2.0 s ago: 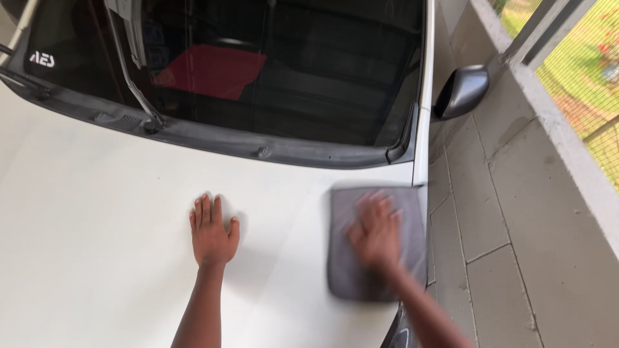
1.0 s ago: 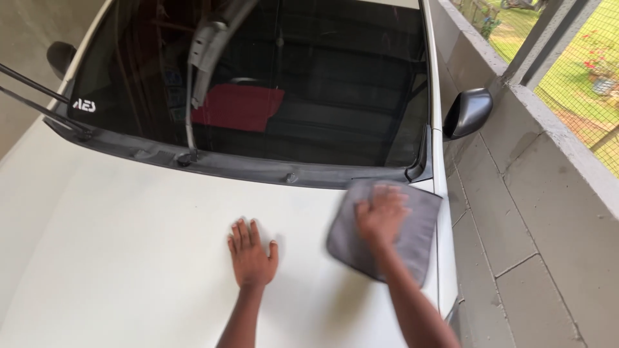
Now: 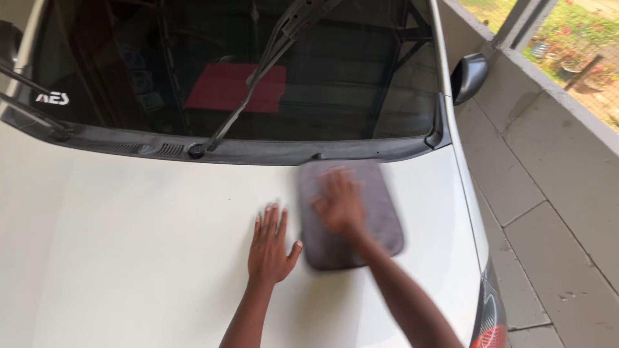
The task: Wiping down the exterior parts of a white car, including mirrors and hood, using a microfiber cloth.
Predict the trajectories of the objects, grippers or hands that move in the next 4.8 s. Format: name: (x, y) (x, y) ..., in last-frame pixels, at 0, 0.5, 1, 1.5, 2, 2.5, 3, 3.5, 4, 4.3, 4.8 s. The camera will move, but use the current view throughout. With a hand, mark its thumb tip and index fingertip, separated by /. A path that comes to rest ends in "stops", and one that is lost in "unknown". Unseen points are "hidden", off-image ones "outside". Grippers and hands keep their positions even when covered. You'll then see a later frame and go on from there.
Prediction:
gray microfiber cloth: (349, 214) (423, 208) (351, 260) (372, 229) (421, 201) (339, 297) (412, 281) (433, 321) outside (443, 336) outside
left hand: (300, 241)/(285, 210) (300, 234)/(283, 204) (296, 230)/(281, 201) (296, 233)/(281, 204) (295, 232)/(278, 203) (287, 276)/(271, 249) (306, 340)/(281, 310) (301, 340)/(283, 310) (302, 344)/(286, 313) (303, 343)/(287, 314) outside/(285, 319)
right hand: (317, 199)/(328, 174) (404, 180)/(425, 168) (323, 252)/(327, 218) (343, 212)/(360, 188) (405, 173)/(428, 161) (303, 299)/(302, 258) (386, 257)/(405, 234) (404, 298)/(419, 267) outside (414, 319)/(423, 284) outside

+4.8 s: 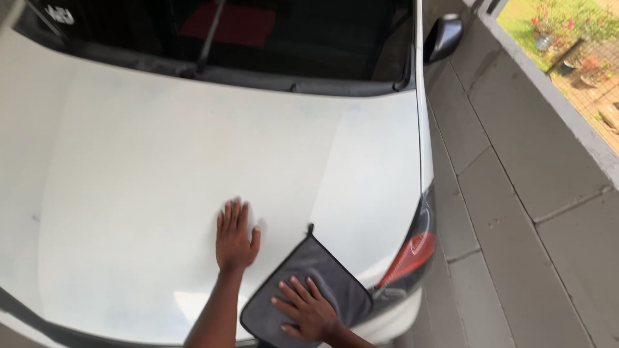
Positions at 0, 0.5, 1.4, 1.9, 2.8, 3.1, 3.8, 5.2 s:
gray microfiber cloth: (306, 295) (383, 239) (334, 262) (385, 281) (417, 245) (369, 320) (412, 263) (308, 263)
left hand: (256, 228)/(244, 204) (255, 224)/(243, 200) (256, 225)/(246, 202) (259, 225)/(250, 201) (267, 235)/(253, 211) (270, 234)/(255, 211) (271, 233)/(254, 210) (254, 224)/(244, 203)
right hand: (285, 322)/(280, 292) (364, 220)/(382, 201) (311, 259)/(317, 229) (379, 272)/(398, 256) (439, 228)/(449, 223) (385, 309)/(406, 305) (440, 253)/(444, 247) (281, 268)/(280, 238)

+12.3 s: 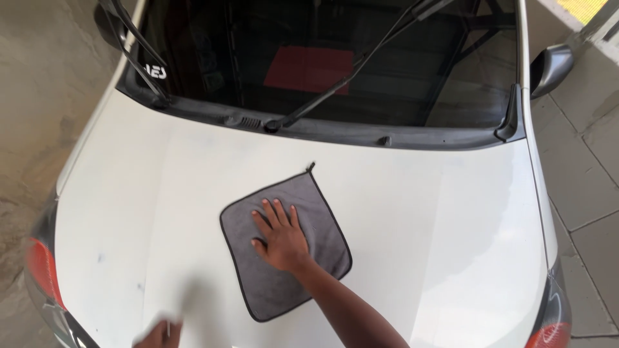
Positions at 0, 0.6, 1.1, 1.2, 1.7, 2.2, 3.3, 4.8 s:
gray microfiber cloth: (286, 244) (390, 197) (280, 196) (315, 189) (374, 198) (362, 205) (341, 224) (366, 222)
left hand: (177, 307)/(171, 310) (186, 242)/(153, 228) (180, 243)/(150, 230) (179, 244)/(151, 231) (183, 243)/(155, 229) (182, 245)/(160, 227) (125, 220)/(108, 204) (120, 223)/(102, 204)
right hand: (256, 237)/(259, 208) (373, 171)/(397, 161) (252, 179)/(263, 155) (293, 173)/(306, 150) (354, 171)/(379, 158) (341, 187)/(356, 166) (324, 198)/(348, 184) (350, 190)/(378, 187)

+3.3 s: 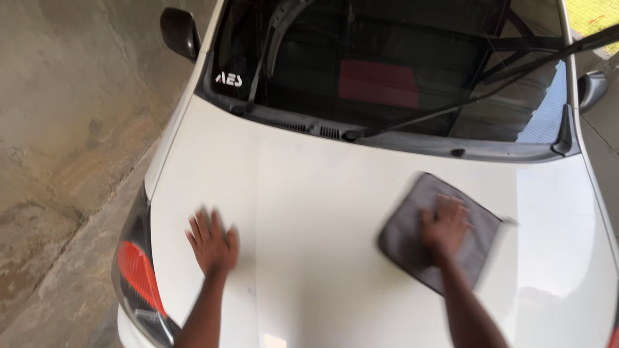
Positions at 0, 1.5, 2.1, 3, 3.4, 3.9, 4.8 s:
gray microfiber cloth: (441, 234) (462, 232) (322, 232) (287, 201) (411, 196) (410, 197) (476, 225)
right hand: (423, 209)/(445, 195) (445, 201)/(472, 198) (302, 223)/(311, 198) (262, 188)/(270, 164) (395, 172)/(415, 157) (391, 171)/(414, 161) (457, 194)/(481, 187)

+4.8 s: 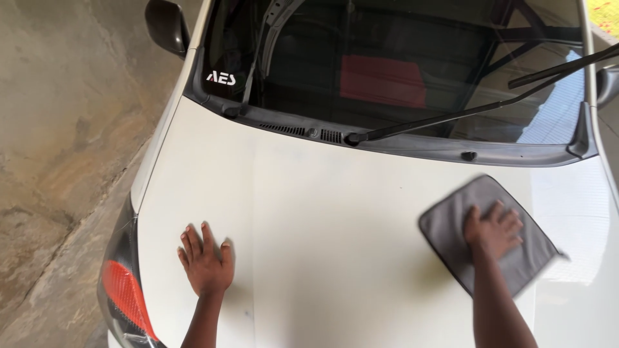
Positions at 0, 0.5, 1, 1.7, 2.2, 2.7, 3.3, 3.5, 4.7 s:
gray microfiber cloth: (488, 238) (310, 204) (346, 199) (328, 197) (311, 203) (391, 221) (263, 213) (325, 204) (276, 213)
left hand: (224, 243)/(201, 224) (230, 240)/(207, 221) (295, 207)/(277, 187) (316, 198)/(307, 170) (304, 204)/(287, 176) (384, 217)/(379, 184) (255, 211)/(236, 187) (318, 204)/(304, 177) (266, 214)/(249, 187)
right hand: (468, 204)/(494, 196) (283, 190)/(292, 166) (320, 184)/(331, 161) (330, 194)/(347, 174) (314, 198)/(322, 175) (395, 215)/(412, 202) (262, 208)/(270, 182) (326, 197)/(337, 174) (273, 204)/(284, 179)

